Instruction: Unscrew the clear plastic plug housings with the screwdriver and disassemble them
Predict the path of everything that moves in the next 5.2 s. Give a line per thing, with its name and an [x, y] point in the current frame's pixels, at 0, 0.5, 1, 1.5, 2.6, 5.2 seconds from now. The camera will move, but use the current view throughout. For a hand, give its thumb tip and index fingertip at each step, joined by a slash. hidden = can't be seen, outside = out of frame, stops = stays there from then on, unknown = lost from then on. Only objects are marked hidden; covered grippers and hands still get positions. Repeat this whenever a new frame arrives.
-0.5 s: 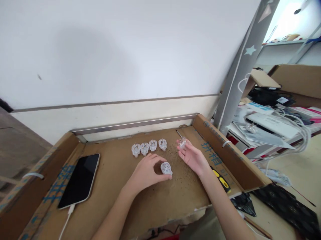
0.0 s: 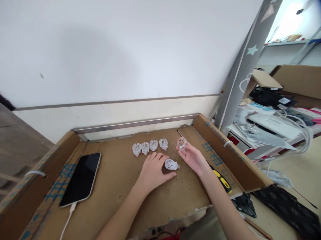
white plug base with pins: [171, 165] [161, 158] [160, 158] [164, 154] [167, 151] [169, 171]
clear plastic plug cover: [181, 143] [169, 153] [166, 157] [168, 155] [168, 153] hidden
left hand: [175, 174]/[170, 161] [163, 163]/[162, 154] [162, 163]/[163, 153] [163, 158]/[164, 149] [165, 156]/[166, 149] [170, 165]/[171, 162]
right hand: [185, 143]/[179, 140] [172, 153]/[170, 149] [166, 162]/[163, 156] [167, 158]/[166, 150] [171, 153]/[168, 148] unknown

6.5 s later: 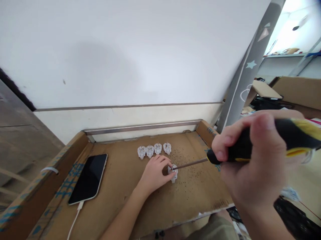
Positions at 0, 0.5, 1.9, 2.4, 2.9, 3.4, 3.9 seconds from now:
black and yellow screwdriver: [226, 153] [226, 149] [192, 124] [191, 125] [191, 127] [192, 127] [189, 131]
left hand: [175, 173]/[172, 170] [173, 170]/[174, 170] [177, 176]/[177, 165] [177, 176]/[179, 166] [179, 181]/[178, 166] [179, 182]/[179, 167] [178, 178]/[178, 166]
right hand: [259, 116]/[254, 128] [239, 124]/[240, 130] [185, 114]/[194, 108] [191, 117]/[186, 111] [190, 121]/[192, 113] [190, 119]/[199, 112] [189, 105]/[191, 99]

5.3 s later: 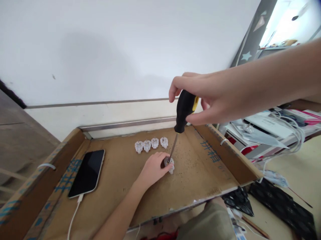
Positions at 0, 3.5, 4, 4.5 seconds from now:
black and yellow screwdriver: [181, 122] [181, 124] [179, 124] [175, 125]
right hand: [183, 117]/[177, 101] [179, 123]/[180, 103] [173, 117]/[186, 99] [176, 105]/[187, 96]

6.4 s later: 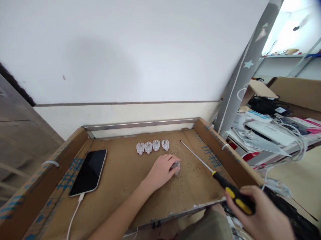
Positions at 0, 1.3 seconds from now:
black and yellow screwdriver: [221, 181] [204, 179]
white plug base with pins: [176, 167] [175, 145]
left hand: [179, 168]/[181, 163] [163, 146]/[160, 136]
right hand: [228, 201]/[243, 197] [204, 189]/[211, 184]

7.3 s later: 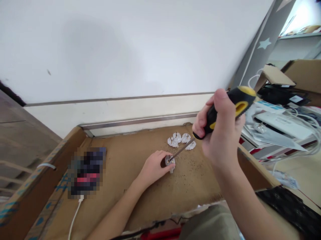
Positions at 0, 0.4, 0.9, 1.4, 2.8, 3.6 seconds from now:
black and yellow screwdriver: [206, 127] [190, 118] [181, 118] [182, 124] [187, 123] [191, 124]
right hand: [220, 91]/[215, 109] [200, 84]/[192, 99] [192, 43]/[193, 96] [171, 107]/[172, 105] [190, 120]/[174, 106] [196, 119]/[180, 114]

